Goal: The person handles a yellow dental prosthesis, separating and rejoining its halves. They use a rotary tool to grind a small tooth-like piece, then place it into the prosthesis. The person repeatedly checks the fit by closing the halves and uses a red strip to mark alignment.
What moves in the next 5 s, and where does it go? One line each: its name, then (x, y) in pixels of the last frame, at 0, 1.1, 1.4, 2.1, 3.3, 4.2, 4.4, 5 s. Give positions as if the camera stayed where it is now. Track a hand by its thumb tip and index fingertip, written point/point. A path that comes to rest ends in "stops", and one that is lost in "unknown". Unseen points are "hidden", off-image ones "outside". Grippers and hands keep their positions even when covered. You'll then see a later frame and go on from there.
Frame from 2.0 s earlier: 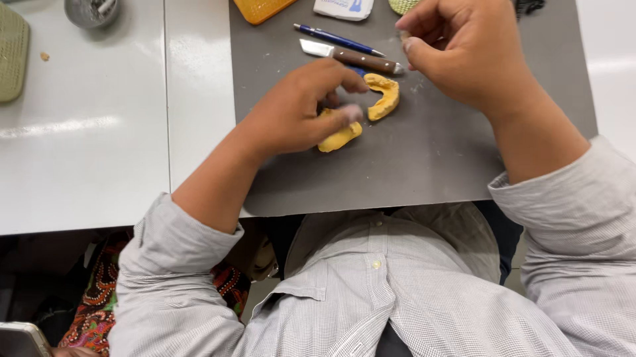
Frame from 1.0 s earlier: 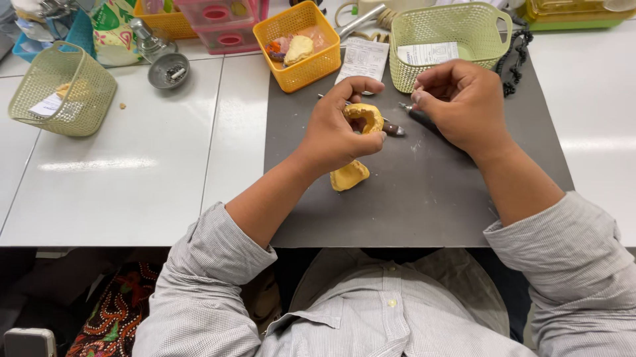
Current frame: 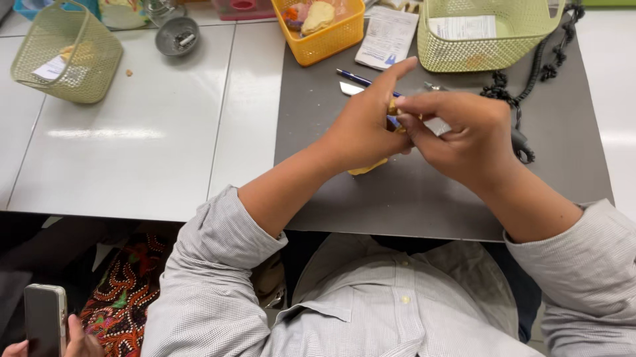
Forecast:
yellow U-shaped lower dental cast: (394, 107) (408, 121) (395, 132) (395, 149) (420, 113) (425, 119) (426, 131) (434, 156)
small white tooth piece: (399, 102) hidden hidden hidden (408, 96) hidden hidden (411, 144)
left hand: (410, 138)/(410, 61) (403, 129)/(422, 82) (396, 135)/(402, 104) (387, 155)/(407, 131) (398, 104)/(423, 79) (409, 128)/(407, 107) (408, 141)/(411, 117) (402, 176)/(400, 140)
right hand: (406, 114)/(405, 99) (414, 144)/(430, 100) (425, 149)/(441, 94) (446, 142)/(458, 122) (445, 113)/(436, 93) (426, 141)/(441, 102) (428, 155)/(445, 112) (429, 185)/(446, 135)

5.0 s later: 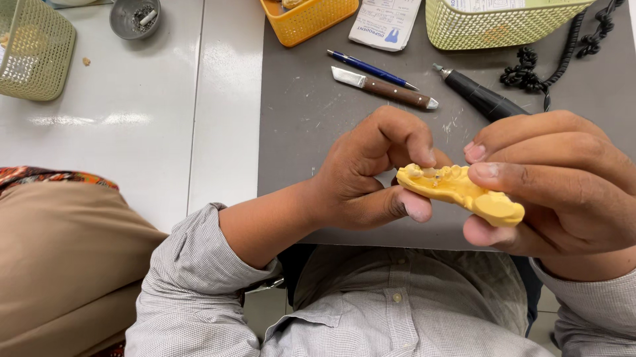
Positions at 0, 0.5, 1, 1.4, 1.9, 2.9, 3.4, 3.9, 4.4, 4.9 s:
yellow U-shaped lower dental cast: (460, 192) (455, 201) (446, 147) (444, 113) (373, 69) (391, 88) (398, 77) (409, 91) (418, 99) (421, 99)
yellow upper dental cast: (372, 181) (372, 181) (372, 181) (372, 181) (372, 181) (524, 78) (488, 71) (455, 106) (453, 113) (454, 113)
small white tooth piece: (429, 174) (427, 143) (424, 113) (422, 91) (344, 68) (363, 106) (389, 93) (417, 105) (425, 114) (429, 114)
left hand: (417, 217)/(414, 163) (416, 224)/(424, 176) (416, 164)/(433, 113) (376, 102)/(424, 76) (316, 91)/(361, 54) (347, 121)/(380, 64) (379, 106)/(386, 64) (410, 129)/(399, 73) (415, 142)/(411, 82) (419, 143)/(414, 82)
right hand: (453, 233)/(480, 168) (457, 243)/(480, 178) (432, 182)/(471, 150) (456, 138)/(465, 108) (369, 192)/(385, 148) (557, 50)/(525, 68) (535, 74)/(494, 26) (447, 140)/(477, 59) (445, 150)/(466, 73) (447, 154)/(466, 76)

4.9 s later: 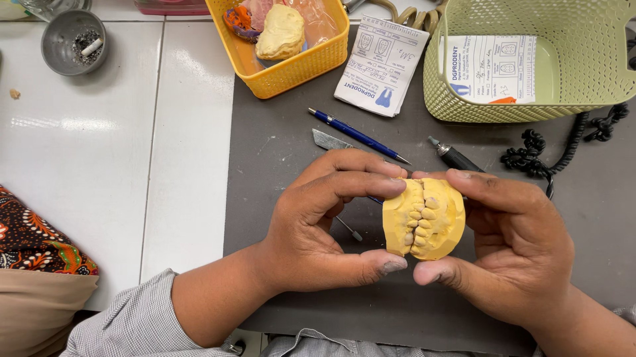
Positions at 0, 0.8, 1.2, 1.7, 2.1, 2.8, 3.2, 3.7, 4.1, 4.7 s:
yellow U-shaped lower dental cast: (400, 216) (411, 247) (390, 305) (388, 295) (405, 284) (334, 227) (312, 260) (352, 275) (348, 280) (339, 281)
yellow upper dental cast: (440, 218) (433, 241) (397, 301) (393, 284) (410, 268) (316, 203) (303, 234) (352, 254) (346, 258) (333, 257)
blue articulating paper strip: (376, 199) (376, 199) (376, 199) (376, 199) (376, 199) (376, 199) (376, 199) (376, 199) (387, 191) (399, 205)
small metal grinding bur: (350, 229) (350, 229) (350, 229) (350, 229) (350, 229) (350, 229) (364, 215) hidden hidden hidden
left hand: (394, 270)/(394, 194) (408, 276)/(403, 220) (425, 344)/(441, 187) (425, 322)/(442, 203) (402, 287)/(419, 205) (327, 223)/(294, 174) (302, 235)/(284, 218) (341, 261)/(363, 243) (350, 275)/(345, 247) (367, 254)/(361, 227)
right hand: (427, 279)/(458, 188) (427, 251)/(433, 166) (409, 287)/(419, 209) (409, 278)/(438, 217) (410, 257)/(450, 235) (391, 258)/(397, 236) (374, 241)/(390, 234) (395, 235)/(399, 219) (390, 221)/(400, 197) (387, 228)/(409, 210)

